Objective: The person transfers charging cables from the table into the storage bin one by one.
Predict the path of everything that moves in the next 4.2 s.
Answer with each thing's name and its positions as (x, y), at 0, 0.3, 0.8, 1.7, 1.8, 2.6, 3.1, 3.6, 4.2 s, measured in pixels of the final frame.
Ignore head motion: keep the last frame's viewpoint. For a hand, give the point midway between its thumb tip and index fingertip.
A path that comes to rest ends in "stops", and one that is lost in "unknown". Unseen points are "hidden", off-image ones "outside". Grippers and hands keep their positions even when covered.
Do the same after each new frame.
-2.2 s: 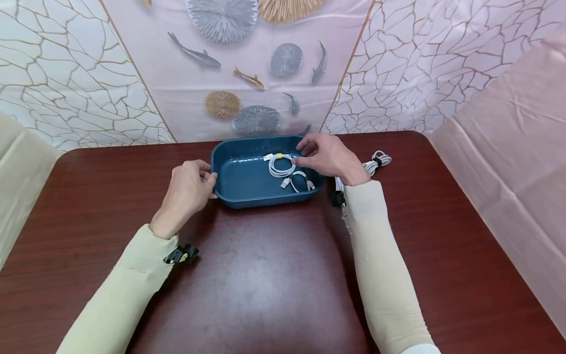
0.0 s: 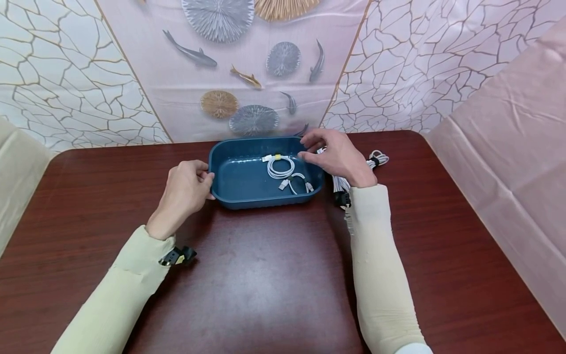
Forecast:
right hand: (306, 151) (308, 150) (311, 147) (322, 141) (323, 140) (334, 139) (340, 137) (344, 140) (348, 143)

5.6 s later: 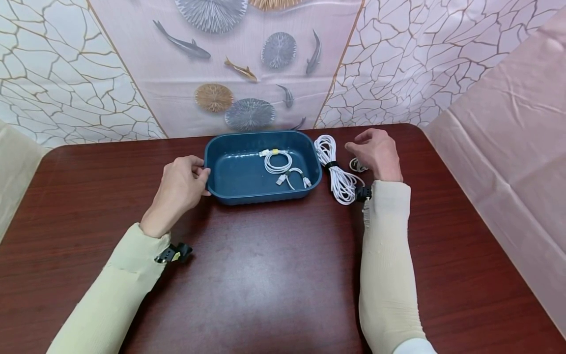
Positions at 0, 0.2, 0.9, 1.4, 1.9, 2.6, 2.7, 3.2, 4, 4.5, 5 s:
right hand: (356, 144) (356, 146) (360, 151) (364, 155) (366, 155) (362, 160) (362, 161) (365, 160) (372, 153) (374, 155) (372, 159)

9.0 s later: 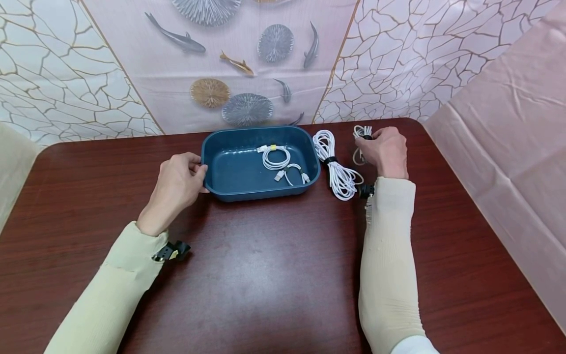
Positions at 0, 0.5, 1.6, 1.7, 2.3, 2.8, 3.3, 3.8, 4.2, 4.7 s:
small white cable bundle with black strap: (362, 142) (362, 140) (356, 137) (356, 137) (353, 135) (351, 134) (348, 133) (345, 133) (342, 133) (340, 132)
right hand: (368, 143) (367, 139) (363, 139) (362, 139) (360, 137) (358, 136) (355, 136) (354, 139) stops

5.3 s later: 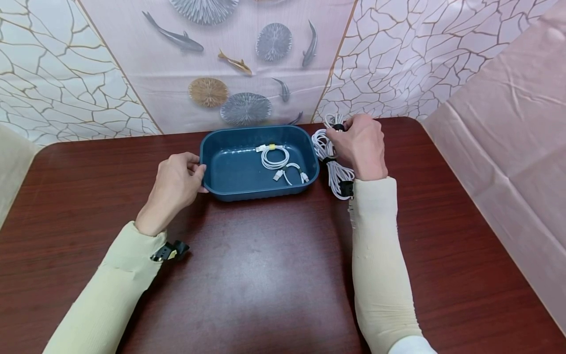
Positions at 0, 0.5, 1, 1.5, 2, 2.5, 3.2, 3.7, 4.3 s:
small white cable bundle with black strap: (335, 131) (332, 131) (326, 131) (324, 131) (319, 132) (318, 133) (314, 134) (311, 135) (308, 134)
right hand: (344, 136) (342, 136) (338, 136) (333, 134) (329, 136) (326, 137) (322, 137) (318, 136) (315, 138)

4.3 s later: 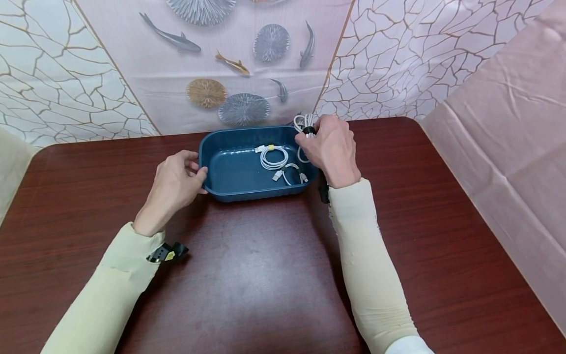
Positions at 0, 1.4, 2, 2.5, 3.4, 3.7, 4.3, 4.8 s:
small white cable bundle with black strap: (306, 135) (298, 137) (294, 138) (290, 139) (283, 140) (280, 141) stops
right hand: (313, 138) (308, 140) (304, 142) (301, 143) (290, 146) stops

